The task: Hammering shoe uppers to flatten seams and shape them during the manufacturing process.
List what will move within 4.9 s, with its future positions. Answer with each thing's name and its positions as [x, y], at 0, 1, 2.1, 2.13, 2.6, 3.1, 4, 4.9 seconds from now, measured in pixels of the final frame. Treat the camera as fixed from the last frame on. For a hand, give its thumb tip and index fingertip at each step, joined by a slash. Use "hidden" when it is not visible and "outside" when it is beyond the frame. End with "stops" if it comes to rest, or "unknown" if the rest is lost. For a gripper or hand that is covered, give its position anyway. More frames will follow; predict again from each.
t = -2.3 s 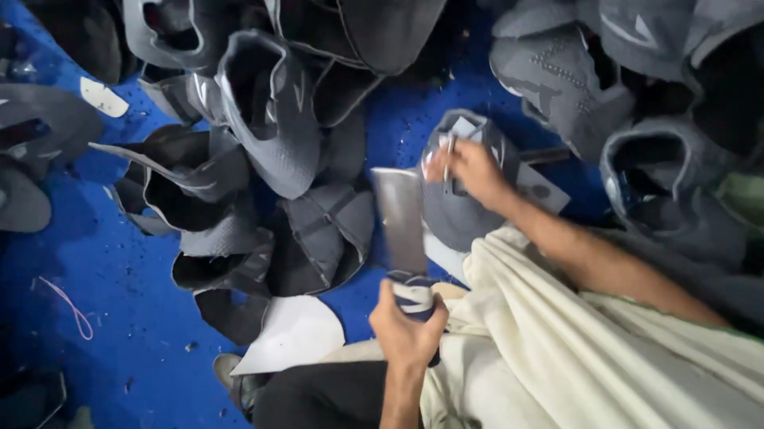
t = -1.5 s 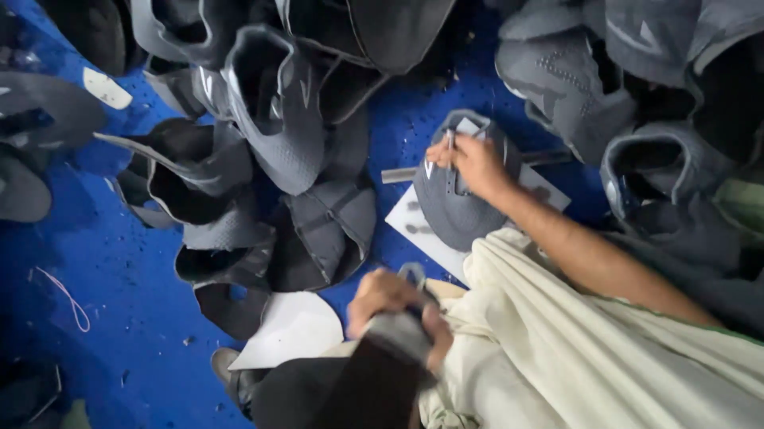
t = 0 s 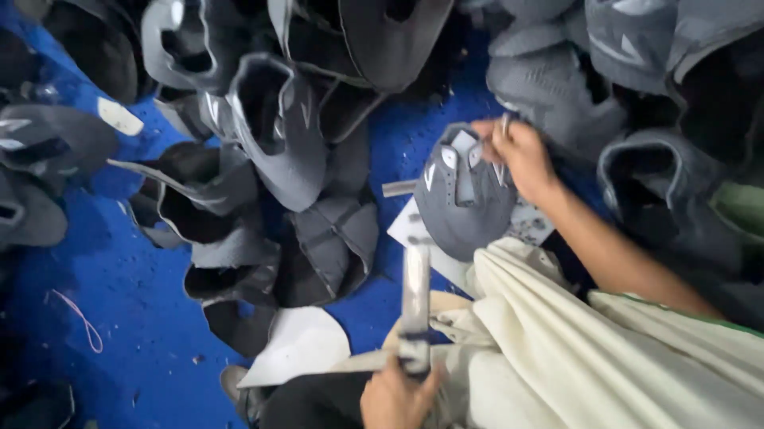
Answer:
flat metal bar with cloth-wrapped handle: [414, 319] [427, 371] [427, 371] [427, 371] [427, 371] [427, 371] [441, 304] [431, 259]
small metal hole punch: [504, 129] [495, 201] hidden hidden hidden [506, 176] [478, 220] [487, 154]
gray knit shoe upper: [334, 244] [341, 244] [449, 259] [448, 245] [466, 194] [463, 192] [474, 210] [472, 200]
left hand: [434, 358]/[397, 323] [341, 277]/[321, 275] [422, 267]/[416, 250] [416, 254]/[412, 236] [429, 234]/[453, 209] [463, 286]/[468, 255] [463, 308]/[446, 300] [457, 297]/[432, 291]
right hand: [494, 131]/[480, 136] [482, 196]/[467, 203] [488, 236]/[455, 214] [481, 224]/[450, 200] [515, 190]/[477, 170] [503, 194]/[491, 183] [475, 217]/[464, 208] [482, 155]/[475, 165]

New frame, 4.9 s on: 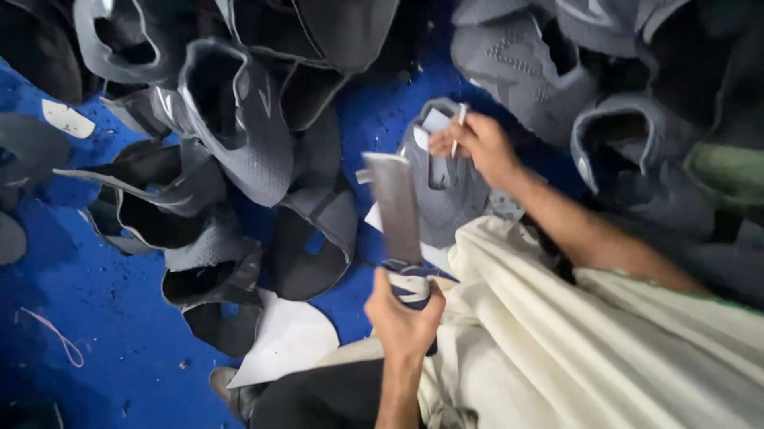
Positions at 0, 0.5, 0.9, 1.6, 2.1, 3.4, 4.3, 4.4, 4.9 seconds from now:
flat metal bar with cloth-wrapped handle: [402, 244] [415, 237] [433, 217] [426, 228] [324, 421] [400, 250] [353, 368] [406, 222] [318, 405]
small metal hole punch: [458, 129] [461, 123] [462, 122] [464, 118] [426, 156] [432, 155] [426, 135] [426, 131] [427, 115]
left hand: [436, 280]/[412, 276] [449, 266]/[420, 258] [451, 260]/[418, 238] [450, 264]/[425, 248] [410, 371]/[363, 367] [428, 275]/[406, 269] [414, 295]/[376, 290] [427, 259]/[400, 250] [405, 337]/[339, 330]
right hand: [453, 131]/[447, 142] [451, 129]/[446, 136] [443, 148]/[430, 141] [457, 123]/[444, 121] [417, 159]/[411, 165] [427, 150]/[418, 148] [417, 143]/[412, 141] [421, 157]/[412, 148] [428, 120]/[421, 123]

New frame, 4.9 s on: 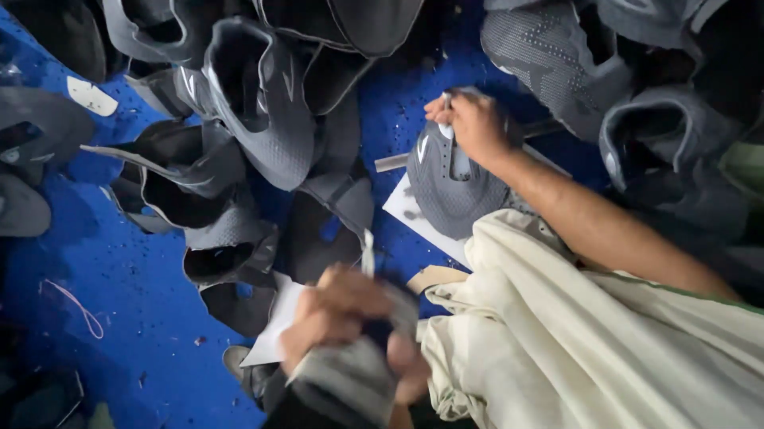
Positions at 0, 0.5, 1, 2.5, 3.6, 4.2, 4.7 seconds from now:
flat metal bar with cloth-wrapped handle: [340, 387] [408, 329] [425, 335] [425, 335] [425, 335] [430, 309] [378, 289]
small metal hole punch: [446, 105] [501, 122] hidden hidden hidden [472, 150] [467, 157]
gray knit shoe upper: [328, 226] [328, 226] [328, 226] [448, 142] [458, 177] [459, 169] [459, 165]
left hand: [419, 327]/[353, 316] [416, 352]/[380, 325] [419, 156]/[394, 141] [400, 191]/[408, 156] [458, 258]/[469, 220] [448, 346]/[402, 300] [428, 353]/[362, 293]
right hand: [448, 110]/[440, 113] [491, 123]/[483, 117] [508, 123]/[495, 119] [502, 113]/[469, 87] [505, 226]/[488, 196] [467, 153]/[463, 154] [466, 164]/[457, 159]

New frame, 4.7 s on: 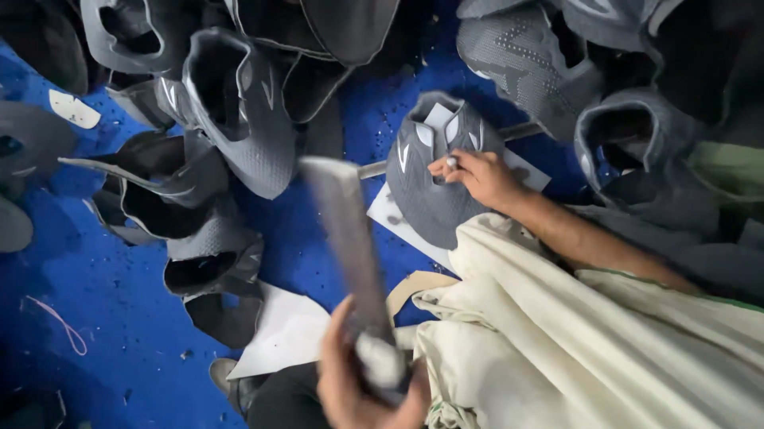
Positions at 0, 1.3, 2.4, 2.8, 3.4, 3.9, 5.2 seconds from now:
flat metal bar with cloth-wrapped handle: [364, 298] [417, 239] [429, 237] [362, 363] [331, 295] [400, 254] [352, 374]
small metal hole punch: [452, 164] [464, 135] [464, 131] [451, 114] [428, 158] [434, 158] [439, 120]
gray knit shoe upper: [444, 173] [457, 176] [459, 182] [443, 171] [452, 171] stops
left hand: [418, 360]/[351, 302] [449, 281]/[420, 270] [459, 270]/[430, 253] [432, 281]/[389, 282] [420, 324]/[387, 322] [430, 279]/[404, 274] [434, 296]/[387, 297]
right hand: [451, 171]/[443, 166] [453, 140]/[445, 146] [460, 128]/[454, 123] [453, 116]/[444, 119] [420, 158]/[416, 162] [429, 159]/[421, 159] [430, 121]/[429, 127]

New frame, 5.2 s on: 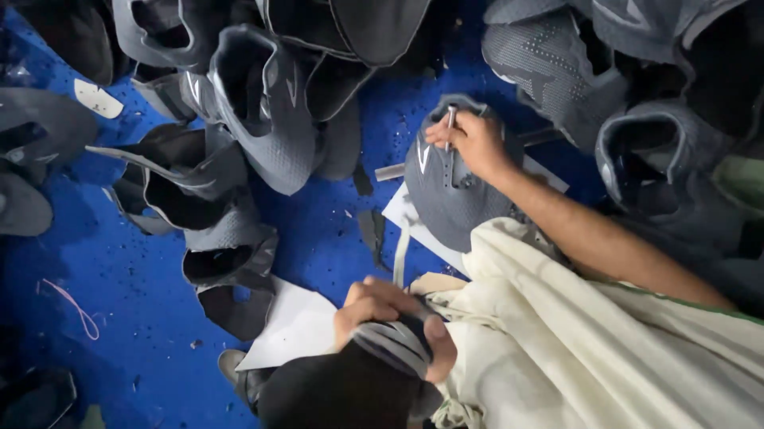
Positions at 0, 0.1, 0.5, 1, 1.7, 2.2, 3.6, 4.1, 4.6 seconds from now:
flat metal bar with cloth-wrapped handle: [358, 375] [388, 344] [304, 280] [405, 283] [413, 327] [413, 327] [413, 327] [413, 327] hidden
small metal hole punch: [450, 126] [444, 147] [447, 117] [471, 125] [538, 138] [451, 228] hidden [497, 146] [504, 142]
gray knit shoe upper: [461, 176] [458, 184] [457, 187] [459, 181] [468, 199] hidden hidden hidden hidden
gray knit shoe upper: [235, 310] [235, 310] [235, 310] [235, 310] [235, 310] hidden [462, 126] [462, 164] [464, 169]
left hand: [441, 301]/[395, 300] [435, 273]/[409, 270] [430, 310]/[384, 298] [433, 326]/[400, 313] [439, 214]/[415, 182] [133, 277]/[49, 277] [417, 158]/[431, 124] [432, 221]/[457, 192] [443, 292]/[430, 249]
right hand: [442, 128]/[440, 133] [436, 153]/[433, 152] [438, 109]/[437, 117] [468, 121]/[459, 126] [527, 132]/[514, 135] [439, 234]/[434, 239] [501, 95]/[473, 66] [520, 188]/[493, 153] [495, 158]/[488, 149]

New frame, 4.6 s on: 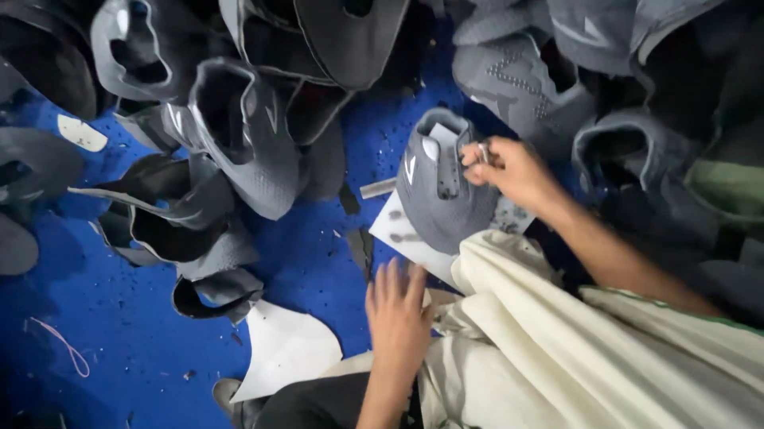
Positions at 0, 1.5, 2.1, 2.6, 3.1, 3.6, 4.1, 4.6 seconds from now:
flat metal bar with cloth-wrapped handle: hidden [379, 380] [400, 340] [375, 368] [377, 267] [400, 260] [340, 425] [307, 297]
small metal hole punch: [485, 154] [451, 172] [451, 170] [452, 144] [459, 123] [467, 122] [425, 165] [429, 156]
left hand: [433, 306]/[418, 264] [429, 319]/[397, 316] [443, 289]/[413, 279] [432, 289]/[417, 282] [431, 298]/[402, 300] [434, 296]/[411, 277] [403, 361]/[352, 362] [410, 314]/[376, 315]
right hand: [476, 170]/[469, 161] [453, 174]/[438, 173] [450, 174]/[438, 171] [445, 149]/[443, 153] [451, 119]/[447, 125] [464, 112]/[456, 122] [419, 166]/[414, 168] [423, 154]/[421, 159]

